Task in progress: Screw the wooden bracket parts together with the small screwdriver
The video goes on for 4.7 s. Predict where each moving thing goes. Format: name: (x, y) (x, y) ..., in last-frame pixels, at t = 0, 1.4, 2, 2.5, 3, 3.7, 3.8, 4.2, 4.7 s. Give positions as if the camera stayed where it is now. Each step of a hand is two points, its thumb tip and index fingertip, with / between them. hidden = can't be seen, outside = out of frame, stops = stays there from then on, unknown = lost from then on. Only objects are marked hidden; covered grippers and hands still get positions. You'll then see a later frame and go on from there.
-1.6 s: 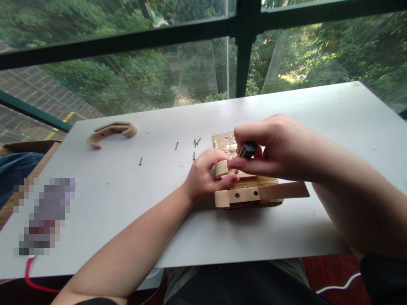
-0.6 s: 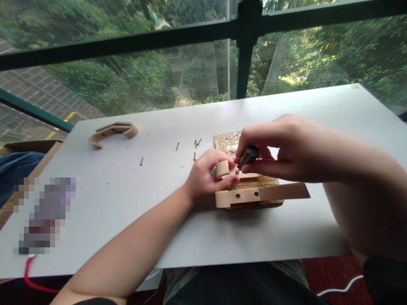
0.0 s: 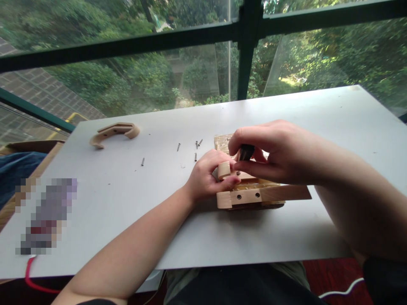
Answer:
small black-handled screwdriver: (245, 154) (253, 154) (250, 160) (253, 156) (255, 152) (251, 153) (251, 152) (254, 150) (252, 154)
left hand: (240, 181)/(235, 170) (240, 181)/(235, 169) (240, 181)/(232, 170) (239, 181)/(233, 169) (239, 182)/(235, 168) (230, 186)/(229, 166) (229, 186)/(228, 167) (222, 177)/(226, 167) (223, 177)/(226, 168)
right hand: (241, 167)/(238, 162) (253, 162)/(254, 163) (255, 174)/(244, 172) (254, 167)/(246, 167) (248, 162)/(243, 159) (259, 163)/(239, 158) (255, 162)/(241, 158) (246, 157)/(252, 160) (256, 166)/(242, 163)

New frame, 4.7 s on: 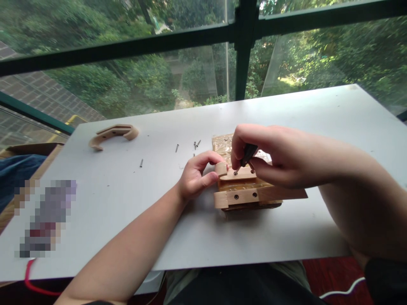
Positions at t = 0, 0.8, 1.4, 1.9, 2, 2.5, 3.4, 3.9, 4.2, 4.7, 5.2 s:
small black-handled screwdriver: (248, 154) (248, 151) (246, 150) (247, 146) (251, 142) (246, 145) (246, 143) (245, 140) (249, 136) (248, 148) (243, 155)
left hand: (220, 177)/(223, 169) (221, 182)/(225, 168) (221, 182)/(224, 167) (219, 181)/(224, 168) (219, 181)/(224, 168) (219, 182)/(224, 168) (220, 181)/(224, 168) (220, 181)/(225, 168) (220, 181)/(224, 168) (214, 171)/(224, 169) (218, 175)/(224, 175)
right hand: (252, 166)/(238, 163) (238, 163)/(240, 158) (237, 162)/(237, 156) (237, 157)/(238, 150) (239, 153)/(241, 146) (234, 155)/(238, 148) (234, 154)/(238, 148) (233, 149)/(237, 143) (236, 142)/(240, 139) (240, 159)/(237, 152) (241, 167)/(237, 165)

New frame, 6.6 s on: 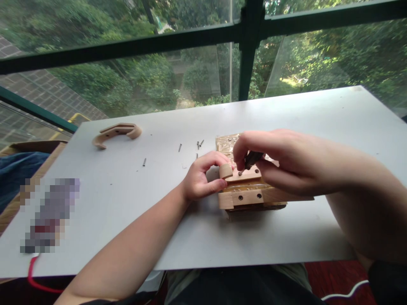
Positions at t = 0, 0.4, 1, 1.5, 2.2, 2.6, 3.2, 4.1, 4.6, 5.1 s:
small black-handled screwdriver: (251, 159) (252, 153) (250, 146) (250, 158) (257, 154) (254, 154) (247, 154) (243, 153) (251, 158) (249, 162)
right hand: (258, 170)/(243, 169) (251, 162)/(245, 161) (240, 155)/(241, 151) (257, 172)/(241, 171) (250, 165)/(255, 164) (245, 166)/(242, 167) (253, 169)/(238, 162) (247, 166)/(237, 163) (240, 172)/(248, 166) (238, 177)/(240, 173)

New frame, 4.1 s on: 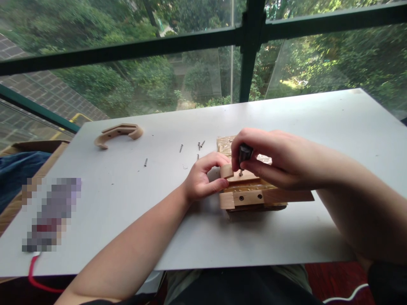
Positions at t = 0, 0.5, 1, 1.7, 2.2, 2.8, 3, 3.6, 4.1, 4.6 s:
small black-handled screwdriver: (244, 154) (252, 159) (250, 163) (245, 155) (248, 156) (245, 160) (246, 159) (248, 159) (248, 156) (246, 155)
right hand: (248, 167)/(238, 163) (241, 172)/(249, 166) (240, 177)/(241, 174) (246, 170)/(240, 163) (240, 172)/(247, 164) (239, 177)/(242, 171) (240, 175)/(238, 167) (241, 166)/(240, 164) (241, 167)/(237, 160) (240, 166)/(235, 159)

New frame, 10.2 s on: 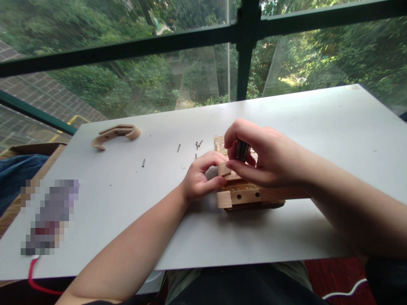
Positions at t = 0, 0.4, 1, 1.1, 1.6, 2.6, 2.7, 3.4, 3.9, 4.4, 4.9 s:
small black-handled screwdriver: (242, 151) (241, 153) (249, 148) (250, 149) (248, 161) (243, 150) stops
right hand: (235, 163)/(230, 152) (245, 164)/(227, 154) (245, 159)/(247, 154) (244, 160)/(251, 157) (238, 169)/(232, 170) (243, 163)/(231, 156) (243, 163)/(232, 156) stops

